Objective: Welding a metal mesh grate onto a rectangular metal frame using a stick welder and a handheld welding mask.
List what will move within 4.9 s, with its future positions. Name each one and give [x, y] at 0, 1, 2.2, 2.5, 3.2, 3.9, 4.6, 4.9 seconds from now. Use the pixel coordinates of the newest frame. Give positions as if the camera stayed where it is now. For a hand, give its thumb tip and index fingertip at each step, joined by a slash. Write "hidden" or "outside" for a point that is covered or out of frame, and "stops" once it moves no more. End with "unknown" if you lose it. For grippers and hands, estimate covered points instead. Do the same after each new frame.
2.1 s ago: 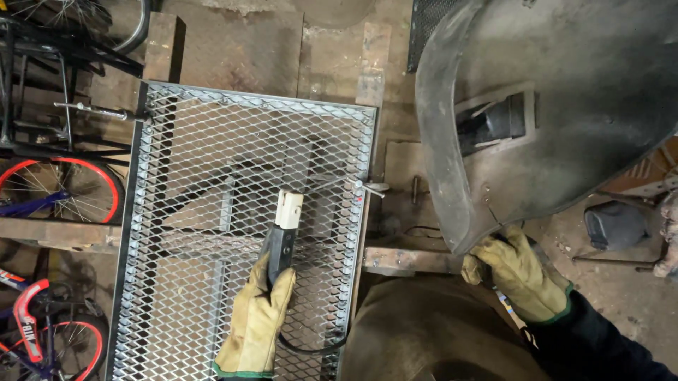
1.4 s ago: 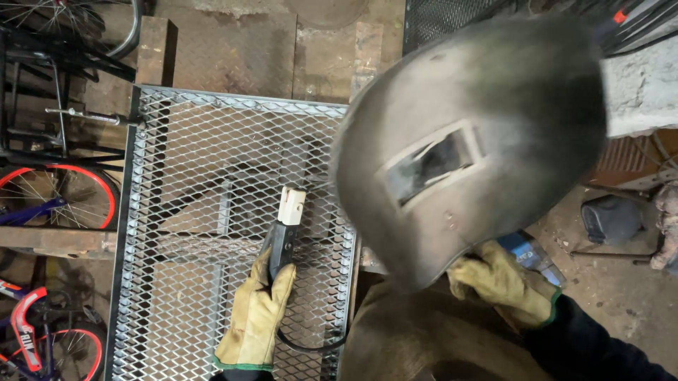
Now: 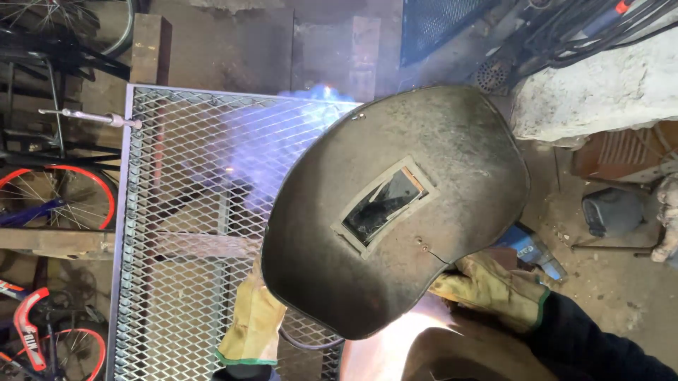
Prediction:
dark handheld welding mask: [394, 206] [586, 85] [518, 105] [518, 117] [521, 107] [392, 182] [388, 182] [389, 191]
black and white electrode holder with rod: hidden [265, 205] [276, 199] [278, 203] [289, 195] hidden hidden hidden
left hand: [275, 279]/[269, 265] [277, 247]/[259, 228] [272, 239]/[263, 218] [278, 244]/[260, 219] [289, 234]/[277, 210] [288, 235]/[281, 215] [292, 259]/[285, 241] [291, 238]/[284, 219]
right hand: [429, 283]/[419, 273] [489, 213]/[478, 214] [454, 232]/[450, 240] [455, 249]/[449, 261] [454, 241]/[447, 253] [419, 257]/[408, 240] [415, 256]/[404, 238] [422, 263]/[406, 255]

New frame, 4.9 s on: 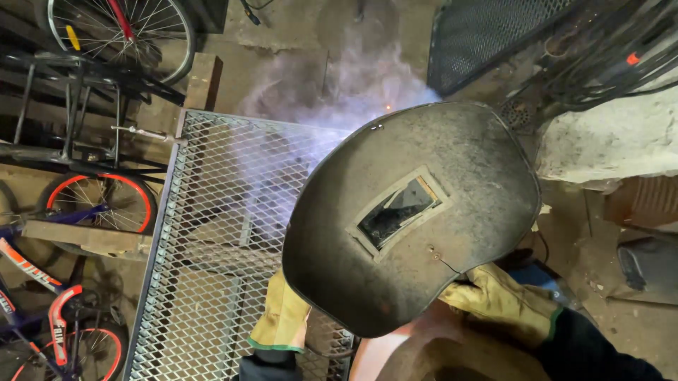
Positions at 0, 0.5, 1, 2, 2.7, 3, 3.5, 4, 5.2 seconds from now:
dark handheld welding mask: [410, 214] [418, 212] [596, 128] [614, 131] [426, 155] [349, 338] hidden hidden [421, 42]
black and white electrode holder with rod: hidden hidden [300, 224] [299, 223] [256, 210] [278, 240] [274, 294] [270, 270] [230, 169]
left hand: [309, 259]/[302, 239] [315, 256]/[309, 233] [307, 261]/[295, 240] [304, 265]/[292, 240] [292, 244]/[296, 235] [307, 284]/[320, 265] [302, 330]/[309, 293] [300, 306]/[305, 279] [251, 194]/[253, 193]
right hand: [446, 290]/[429, 281] [453, 291]/[435, 283] [506, 258]/[495, 264] [522, 257]/[499, 266] [477, 249]/[466, 232] [448, 281]/[423, 252] [372, 118]/[370, 68] [409, 174]/[399, 153] [450, 159]/[443, 159]

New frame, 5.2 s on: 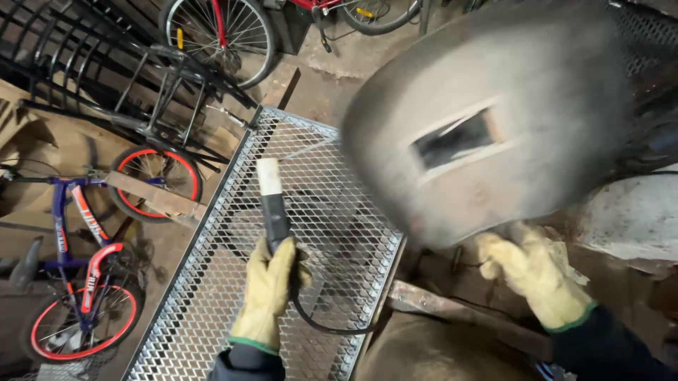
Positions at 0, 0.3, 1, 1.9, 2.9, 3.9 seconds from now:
dark handheld welding mask: [482, 127] [583, 133] [580, 163] [450, 220] [449, 221] [585, 160]
black and white electrode holder with rod: [274, 207] [304, 208] [321, 204] hidden hidden [349, 193]
left hand: [288, 237]/[289, 233] [310, 244]/[301, 229] [310, 233]/[314, 214] [328, 226]/[321, 208] [330, 223]/[316, 202] [344, 225]/[326, 199]
right hand: [485, 245]/[477, 241] [517, 244]/[501, 249] [463, 294]/[480, 283] [454, 310]/[439, 312] [441, 305]/[438, 310] [505, 286]/[492, 294]

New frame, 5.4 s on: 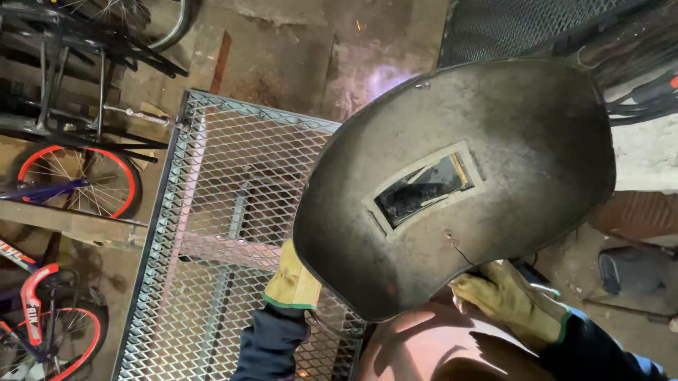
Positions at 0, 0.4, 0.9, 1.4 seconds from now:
dark handheld welding mask: [450, 182] [519, 127] [553, 114] [574, 139]
black and white electrode holder with rod: hidden [323, 195] [320, 207] [334, 205]
left hand: [327, 232]/[318, 212] [323, 231]/[312, 209] [322, 243]/[297, 219] [332, 240]/[313, 213]
right hand: [458, 285]/[445, 259] [479, 259]/[462, 264] [491, 246]/[485, 266] [522, 266]/[489, 291]

